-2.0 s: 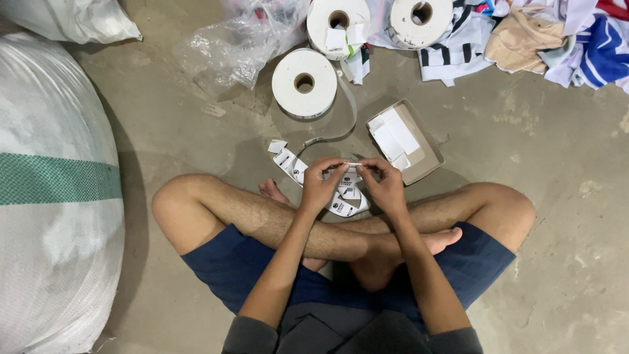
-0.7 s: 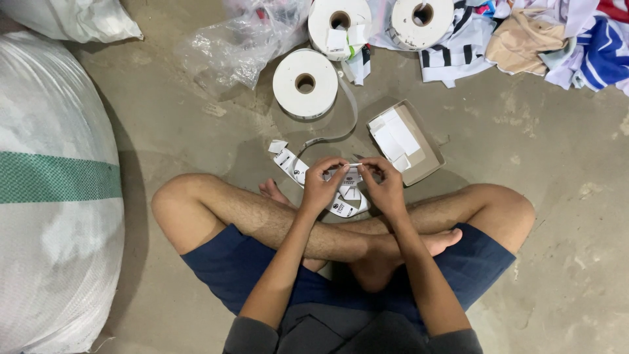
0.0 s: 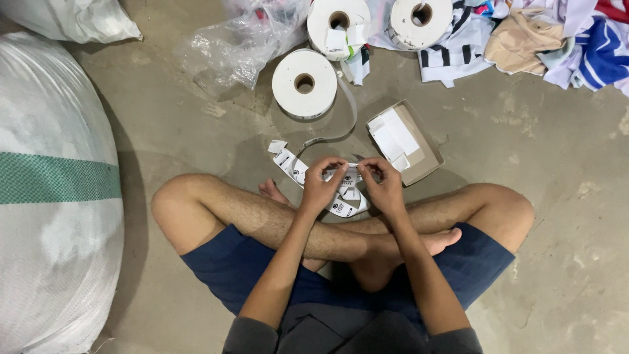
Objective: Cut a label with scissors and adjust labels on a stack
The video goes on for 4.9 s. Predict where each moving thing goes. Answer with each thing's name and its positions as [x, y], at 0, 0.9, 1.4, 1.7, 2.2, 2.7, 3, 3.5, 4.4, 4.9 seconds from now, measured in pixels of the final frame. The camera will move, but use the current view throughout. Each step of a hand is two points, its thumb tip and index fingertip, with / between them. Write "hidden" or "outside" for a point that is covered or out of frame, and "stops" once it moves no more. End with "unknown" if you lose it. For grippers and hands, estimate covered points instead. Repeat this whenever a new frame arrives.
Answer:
white printed label strip: [349, 177] [349, 177] [331, 171] [326, 172] [327, 167] [327, 168] [327, 168] [332, 169] stops
left hand: [349, 166]/[348, 161] [347, 164]/[348, 162] [317, 150]/[320, 147] [312, 150]/[317, 149] [318, 151]/[322, 154] [319, 151]/[321, 151] [320, 151]/[323, 152] [327, 154]/[329, 154] [325, 152]/[330, 154] [337, 159]/[337, 157]
right hand: [358, 166]/[359, 163] [357, 165]/[354, 162] [365, 170]/[369, 158] [369, 176]/[373, 161] [369, 171]/[375, 167] [354, 175]/[354, 158] [353, 177]/[352, 160] [352, 173]/[353, 159] [353, 174]/[353, 162] [357, 171]/[358, 158]

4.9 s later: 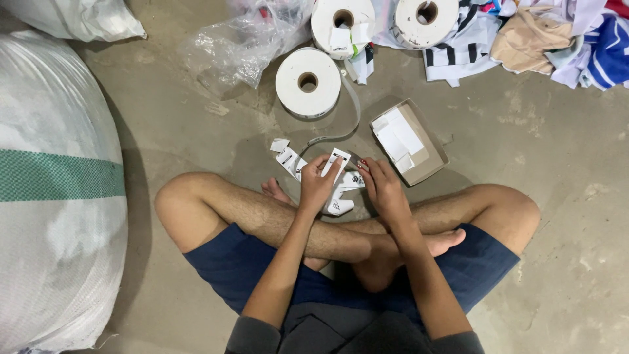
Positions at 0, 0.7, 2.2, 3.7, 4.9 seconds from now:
white printed label strip: [337, 167] [339, 168] [343, 171] [344, 173] [357, 171]
left hand: [340, 158]/[340, 157] [341, 159]/[341, 156] [345, 160]/[349, 161] [345, 161]/[354, 163] [359, 174]/[359, 174]
right hand: [360, 171]/[361, 158] [360, 171]/[361, 158] [358, 172]/[359, 160] [359, 170]/[362, 157] [387, 156]/[382, 155]

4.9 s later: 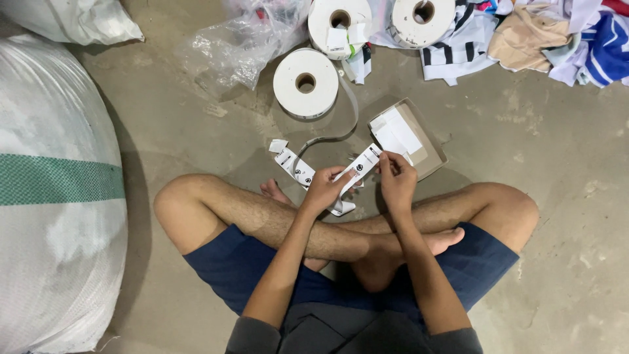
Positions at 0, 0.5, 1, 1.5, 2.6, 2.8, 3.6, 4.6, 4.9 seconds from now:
white printed label strip: [356, 171] [343, 189] [340, 175] [341, 177] [343, 178] stops
left hand: [358, 173]/[358, 173] [350, 167]/[353, 166] [344, 166]/[340, 162] [347, 168]/[343, 165] [347, 168]/[344, 164] [347, 169]/[344, 164] [347, 170]/[345, 167] [340, 175]/[352, 173] [337, 171]/[349, 165]
right hand: [386, 155]/[381, 154] [352, 172]/[353, 166] [415, 135]/[418, 134] [413, 141]/[419, 141] [386, 148]/[396, 131] [381, 149]/[394, 127] [394, 139]/[395, 137] [395, 144]/[403, 133] [393, 142]/[402, 133]

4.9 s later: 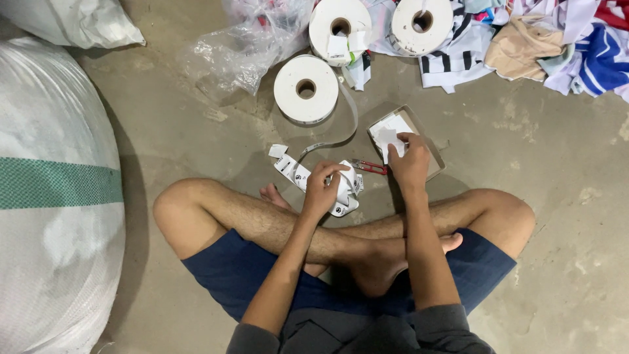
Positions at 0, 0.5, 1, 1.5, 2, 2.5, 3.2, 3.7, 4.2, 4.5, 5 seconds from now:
white printed label strip: [345, 184] [346, 185] [346, 184] [342, 177] [341, 177] [349, 179] [351, 171] stops
left hand: [337, 174]/[349, 168] [338, 175]/[349, 169] [339, 172]/[348, 167] [336, 165]/[324, 151] [338, 160]/[337, 158] [346, 162]/[346, 150] [342, 171]/[345, 149] [353, 173]/[345, 151] [355, 178]/[353, 163] [347, 178]/[354, 161] [352, 176]/[356, 162]
right hand: [393, 146]/[401, 136] [401, 138]/[397, 130] [394, 145]/[389, 134] [397, 139]/[402, 135] [357, 168]/[360, 157] [355, 177]/[355, 177] [356, 174]/[356, 168] [357, 174]/[359, 161] [359, 169]/[361, 165] [364, 169]/[357, 168] [357, 170]/[358, 167]

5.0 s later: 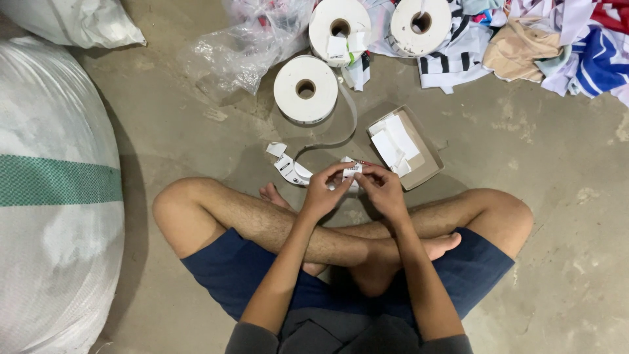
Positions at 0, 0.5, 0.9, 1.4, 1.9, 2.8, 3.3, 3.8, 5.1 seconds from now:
left hand: [350, 179]/[353, 165] [351, 171]/[348, 164] [350, 170]/[347, 168] [348, 170]/[349, 166] [360, 186]/[354, 180] [355, 177]/[353, 170] [349, 173]/[350, 169] [348, 171]/[349, 166] [347, 176]/[347, 162]
right hand: [354, 173]/[355, 170] [356, 171]/[358, 169] [356, 172]/[357, 167] [355, 172]/[355, 169] [369, 166]/[369, 164] [352, 175]/[355, 170] stops

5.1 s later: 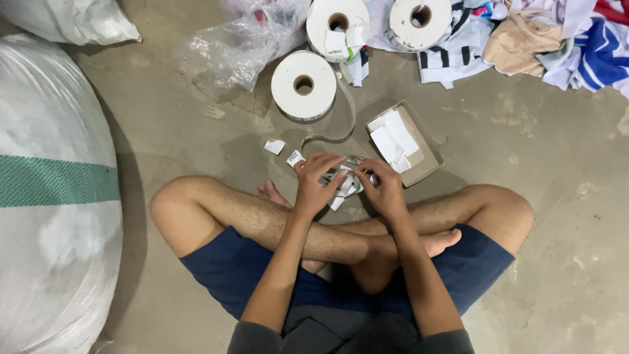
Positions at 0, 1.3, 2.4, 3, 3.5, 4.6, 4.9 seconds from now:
white printed label strip: [348, 180] [348, 182] [336, 175] [325, 173] [325, 174] [349, 180] [359, 171]
left hand: [347, 172]/[346, 158] [345, 170]/[351, 170] [337, 145]/[353, 158] [307, 149]/[324, 142] [307, 148]/[325, 142] [353, 174]/[356, 191] [351, 175]/[361, 180]
right hand: [354, 170]/[356, 168] [357, 173]/[359, 172] [340, 187]/[339, 188] [339, 186]/[334, 188] [341, 186]/[335, 190] [352, 168]/[354, 167] [391, 154]/[389, 153]

